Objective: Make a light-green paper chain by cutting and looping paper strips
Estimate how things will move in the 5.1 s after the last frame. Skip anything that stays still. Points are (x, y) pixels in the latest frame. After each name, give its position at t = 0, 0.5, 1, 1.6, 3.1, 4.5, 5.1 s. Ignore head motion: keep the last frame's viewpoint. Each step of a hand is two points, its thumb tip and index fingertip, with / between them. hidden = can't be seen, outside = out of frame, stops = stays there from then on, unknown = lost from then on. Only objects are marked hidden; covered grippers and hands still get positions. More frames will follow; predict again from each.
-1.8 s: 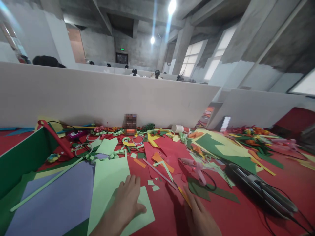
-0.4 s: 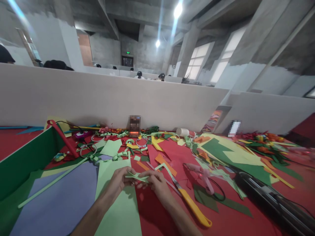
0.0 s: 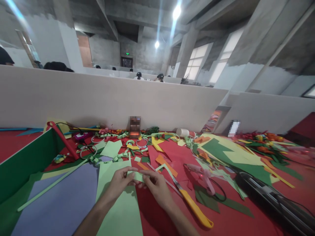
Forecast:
light-green paper strip: (138, 177) (136, 180) (134, 180) (135, 176) (138, 184) (142, 185) (142, 184)
left hand: (138, 172)/(138, 170) (136, 172)/(138, 173) (139, 176)/(138, 176) (132, 170)/(129, 174) (139, 182)/(139, 184) (140, 183)/(140, 195) (143, 185)/(138, 200)
right hand: (142, 174)/(138, 171) (141, 177)/(137, 175) (139, 179)/(137, 179) (149, 169)/(147, 174) (142, 177)/(140, 177) (141, 177)/(145, 189) (142, 175)/(147, 191)

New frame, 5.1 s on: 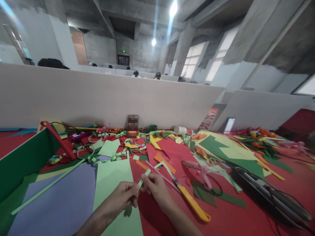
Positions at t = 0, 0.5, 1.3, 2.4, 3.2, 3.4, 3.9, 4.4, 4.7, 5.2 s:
light-green paper strip: (141, 182) (141, 181) (141, 176) (136, 177) (134, 178) (135, 181) (140, 184) (142, 182) (143, 182) (140, 181)
left hand: (142, 183)/(137, 198) (142, 182)/(142, 195) (141, 181)/(142, 190) (136, 176)/(134, 186) (136, 173)/(133, 185) (134, 173)/(133, 185) (138, 185)/(138, 197) (142, 185)/(141, 195) (143, 185)/(141, 196) (140, 180)/(140, 192)
right hand: (141, 173)/(146, 188) (141, 173)/(147, 189) (157, 162)/(152, 165) (146, 176)/(139, 174) (136, 183)/(134, 172) (136, 189)/(132, 181) (142, 178)/(139, 182) (143, 175)/(142, 180) (143, 174)/(141, 178) (142, 180)/(137, 180)

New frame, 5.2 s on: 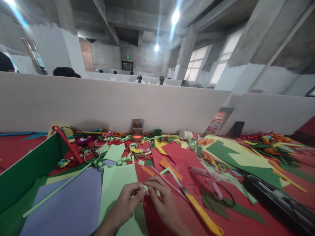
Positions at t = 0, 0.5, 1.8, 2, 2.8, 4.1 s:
light-green paper chain: (114, 163) (114, 163) (114, 163) (114, 163) (114, 163) (102, 158)
left hand: (147, 187)/(146, 199) (146, 187)/(146, 198) (140, 181)/(142, 181) (142, 186)/(144, 186) (147, 187)/(152, 187) (127, 147)/(129, 146)
right hand: (149, 187)/(143, 187) (151, 183)/(145, 191) (145, 193)/(142, 180) (143, 197)/(140, 183) (147, 186)/(145, 182) (148, 185)/(142, 182)

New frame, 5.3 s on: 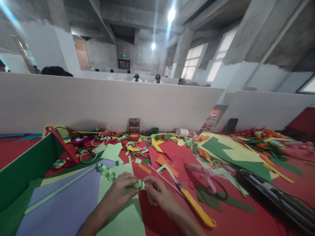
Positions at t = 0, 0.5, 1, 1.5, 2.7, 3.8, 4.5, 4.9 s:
light-green paper strip: (142, 186) (145, 184) (144, 185) (139, 192) (137, 185) (139, 184) (135, 178) (135, 177)
pink hot glue gun: (202, 172) (202, 172) (202, 172) (202, 172) (202, 172) (227, 169) (159, 182) (155, 187)
left hand: (138, 188)/(142, 182) (135, 190)/(136, 189) (142, 189)/(142, 193) (141, 186)/(138, 187) (137, 184)/(133, 180) (138, 183)/(134, 178) (135, 180)/(130, 175) (136, 180)/(131, 176)
right hand: (145, 183)/(145, 187) (146, 181)/(145, 182) (144, 182)/(143, 183) (142, 188)/(137, 186) (161, 189)/(158, 189) (219, 172)/(216, 177) (158, 191)/(152, 185) (154, 194)/(149, 187)

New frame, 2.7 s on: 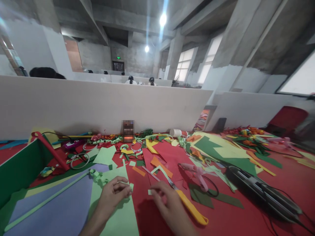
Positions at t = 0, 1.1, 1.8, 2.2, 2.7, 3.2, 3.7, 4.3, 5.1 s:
light-green paper strip: (131, 187) (133, 187) (129, 180) stops
pink hot glue gun: (195, 172) (215, 166) (152, 183) (149, 188) (148, 188) (148, 188) (147, 188) (148, 188) (196, 171)
right hand: (154, 190)/(152, 190) (209, 169)/(207, 174) (151, 192)/(145, 186) (148, 196)/(143, 189) (148, 195)/(143, 189) (148, 194)/(142, 185) (147, 196)/(142, 189) (148, 195)/(143, 189) (199, 179)/(200, 180)

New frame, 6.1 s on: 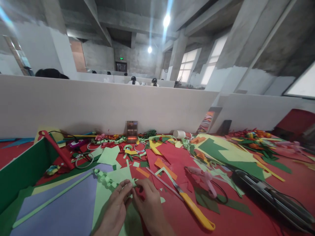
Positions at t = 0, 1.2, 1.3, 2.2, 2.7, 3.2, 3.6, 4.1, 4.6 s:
light-green paper strip: (133, 183) (136, 182) (136, 183) (135, 188) (133, 188) (133, 187) (132, 185) (134, 188) (135, 191)
left hand: (131, 184)/(128, 180) (135, 182)/(134, 180) (135, 182)/(134, 180) (131, 192)/(133, 195) (132, 189)/(132, 189) (136, 188)/(132, 189) (135, 184)/(133, 186) (133, 189)/(133, 193) (133, 191)/(134, 196)
right hand: (135, 188)/(134, 185) (139, 182)/(138, 182) (139, 182)/(137, 182) (137, 187)/(133, 183) (137, 191)/(131, 185) (137, 190)/(131, 183) (138, 192)/(131, 181) (146, 180)/(142, 176) (137, 187)/(134, 191)

